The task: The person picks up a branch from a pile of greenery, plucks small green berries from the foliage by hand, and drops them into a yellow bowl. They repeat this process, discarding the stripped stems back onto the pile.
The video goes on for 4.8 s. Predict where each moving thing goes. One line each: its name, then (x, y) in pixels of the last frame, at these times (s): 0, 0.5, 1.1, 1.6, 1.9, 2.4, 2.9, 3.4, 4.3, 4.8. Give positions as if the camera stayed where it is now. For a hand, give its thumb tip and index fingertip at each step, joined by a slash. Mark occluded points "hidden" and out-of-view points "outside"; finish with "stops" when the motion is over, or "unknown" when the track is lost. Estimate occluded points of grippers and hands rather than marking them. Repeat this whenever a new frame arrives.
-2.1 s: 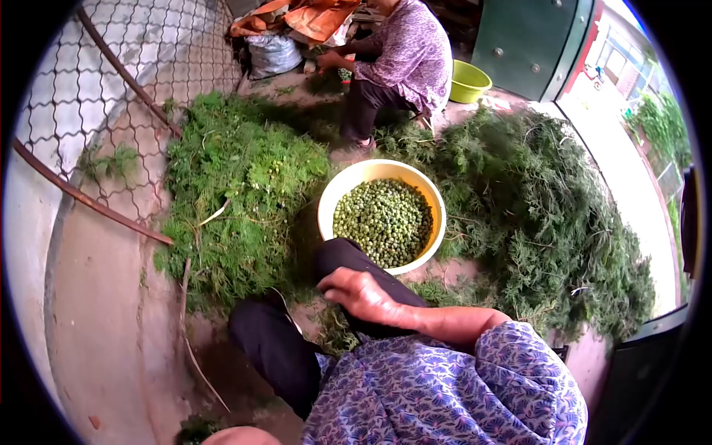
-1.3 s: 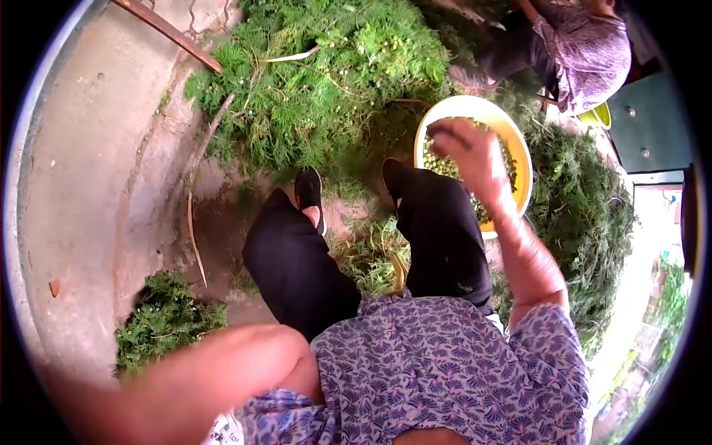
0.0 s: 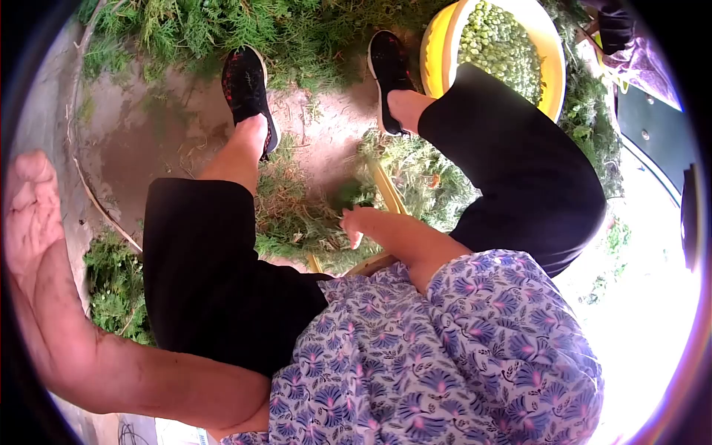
right hand: (354, 248)/(342, 224) (344, 147)/(350, 139) (299, 99)/(298, 71) (254, 69)/(245, 62) (287, 72)/(276, 70) (206, 104)/(200, 101) (212, 76)/(199, 74) (254, 73)/(249, 66) (196, 52)/(192, 41) unknown

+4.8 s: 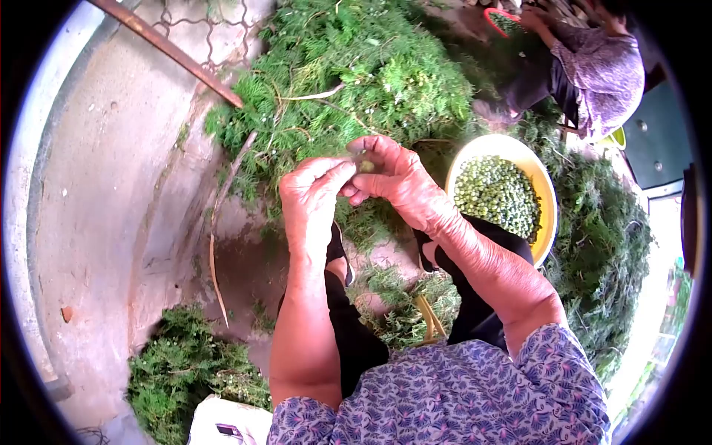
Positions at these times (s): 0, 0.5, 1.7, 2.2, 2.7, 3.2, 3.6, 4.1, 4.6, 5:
leafy cypress sprig with forked twigs: (276, 111) (276, 111) (276, 111) (276, 111) (276, 111) (276, 111) (276, 111) (276, 117) (256, 130) (276, 177)
cypress branch with long thin stem: (350, 115) (350, 115) (350, 115) (339, 118) (330, 109) (330, 117) (354, 116) stops
small green berry cluster: (365, 166) (484, 152) hidden hidden hidden hidden hidden hidden hidden hidden
left hand: (346, 166)/(348, 161) (400, 202)/(405, 194) (364, 237)/(368, 217) (370, 222)/(377, 201) (380, 232)/(386, 208) (378, 227)/(380, 204) (348, 223)/(347, 195) (309, 213)/(305, 185) (241, 181)/(236, 176) (253, 154)/(258, 151)
right hand: (356, 175)/(349, 153) (482, 159)/(472, 147) (341, 190)/(341, 188) (360, 150)/(366, 139) (343, 135)/(345, 138) (338, 141)/(346, 143) (311, 146)/(312, 139) (276, 138)/(275, 143) (280, 186)/(278, 195) (333, 255)/(340, 256)

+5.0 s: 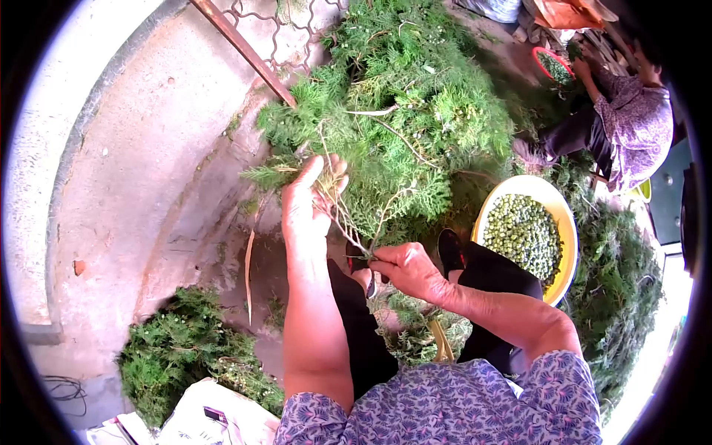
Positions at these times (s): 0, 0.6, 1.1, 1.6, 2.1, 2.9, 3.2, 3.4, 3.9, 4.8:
leafy cypress sprig with forked twigs: (345, 184) (371, 187) (384, 170) (396, 160) (402, 161) (419, 157) (423, 160) (427, 160) (421, 166) (402, 176)
left hand: (318, 158)/(322, 156) (335, 157)/(346, 148) (392, 173)/(387, 164) (407, 168)/(400, 165) (389, 160)/(391, 166) (407, 164)/(406, 162) (418, 166)/(416, 166) (423, 171)/(419, 174) (423, 173)/(413, 169) (381, 159)/(381, 161)
right hand: (374, 264)/(380, 267) (409, 215)/(414, 216) (418, 195)/(423, 197) (418, 204)/(414, 188) (429, 190)/(422, 189) (438, 177)/(434, 163) (444, 171)/(438, 168) (447, 180)/(442, 173) (483, 157)/(477, 153) (550, 221)/(554, 213)

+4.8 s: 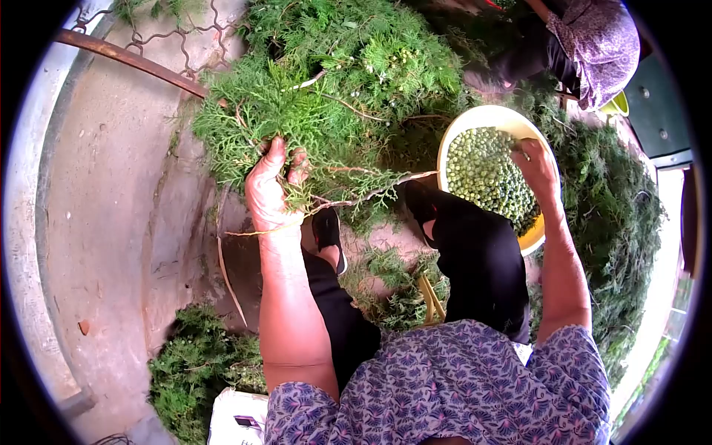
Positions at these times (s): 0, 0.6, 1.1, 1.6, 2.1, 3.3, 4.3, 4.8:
leafy cypress sprig with forked twigs: (295, 150) (306, 133) (278, 133) (346, 119) (325, 148) (322, 140) (326, 146) (327, 154)
handful of blue-green berries: hidden hidden hidden hidden hidden (298, 135) (323, 139) (318, 149)
left hand: (274, 139)/(280, 140) (324, 139)/(323, 132) (305, 144)/(299, 142) (348, 170)/(328, 135) (318, 143)/(311, 142) (342, 140)/(326, 131) (337, 150)/(330, 145) (332, 158)/(327, 150)
right hand: (513, 151)/(515, 141) (371, 103)/(370, 96) (352, 124)/(372, 78) (339, 142)/(346, 136) (331, 165)/(329, 145) (367, 105)/(367, 103) (363, 119)/(352, 112) (392, 84)/(389, 81)

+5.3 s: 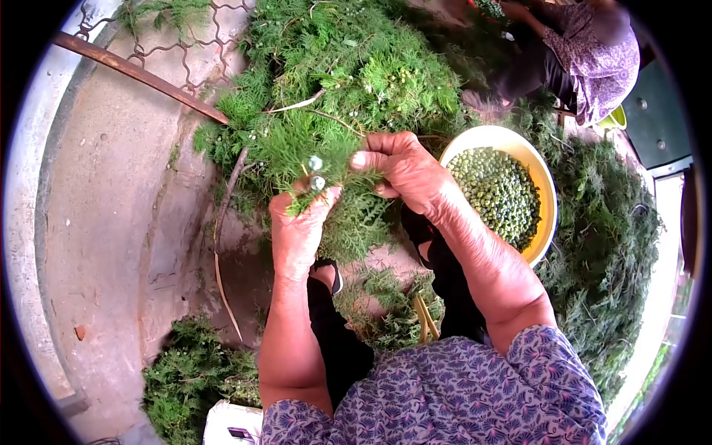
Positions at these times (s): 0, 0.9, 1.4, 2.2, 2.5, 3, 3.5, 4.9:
leafy cypress sprig with forked twigs: (325, 180) (329, 179) (321, 175) (323, 182) (330, 187) (321, 174) (344, 196) (370, 138)
handful of blue-green berries: (316, 174) (349, 182) (360, 159) (512, 152) hidden hidden hidden hidden
left hand: (336, 188)/(333, 179) (342, 198)/(342, 190) (332, 183)/(329, 173) (283, 163)/(285, 163) (256, 161)/(285, 148) (266, 161)/(287, 145) (217, 177)/(221, 162) (308, 171)/(324, 162)
right hand: (347, 159)/(349, 166) (342, 166)/(340, 166) (346, 169)/(346, 159) (511, 151)/(506, 140) (538, 175)/(537, 161) (329, 205)/(324, 167) (355, 180)/(357, 191) (424, 107)/(401, 110)

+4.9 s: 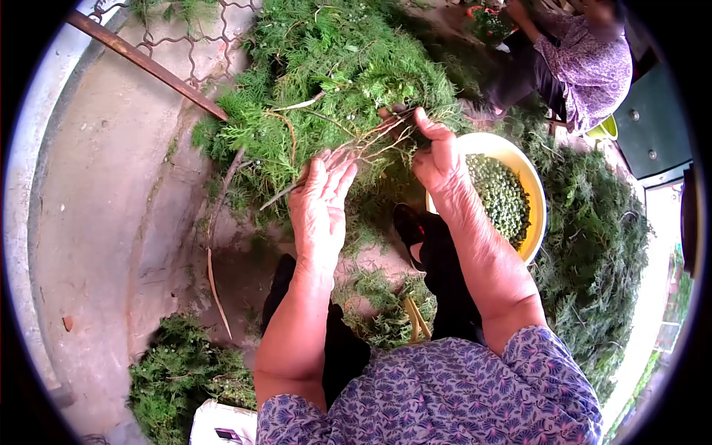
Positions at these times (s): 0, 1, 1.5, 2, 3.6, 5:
leafy cypress sprig with forked twigs: (373, 133) (300, 166) (366, 182) hidden hidden hidden
cypress branch with long thin stem: (328, 120) (328, 120) (328, 120) (328, 120) (305, 120) (318, 113)
left hand: (313, 161)/(328, 154) (295, 158)/(314, 143) (329, 171)/(354, 160) (286, 175)/(291, 171) (227, 193)/(235, 184) (247, 183)/(257, 180)
right hand: (423, 107)/(402, 110) (367, 151)/(360, 123) (392, 211)/(385, 194) (625, 268)/(623, 269) (318, 143)/(320, 149) (296, 85)/(289, 77)

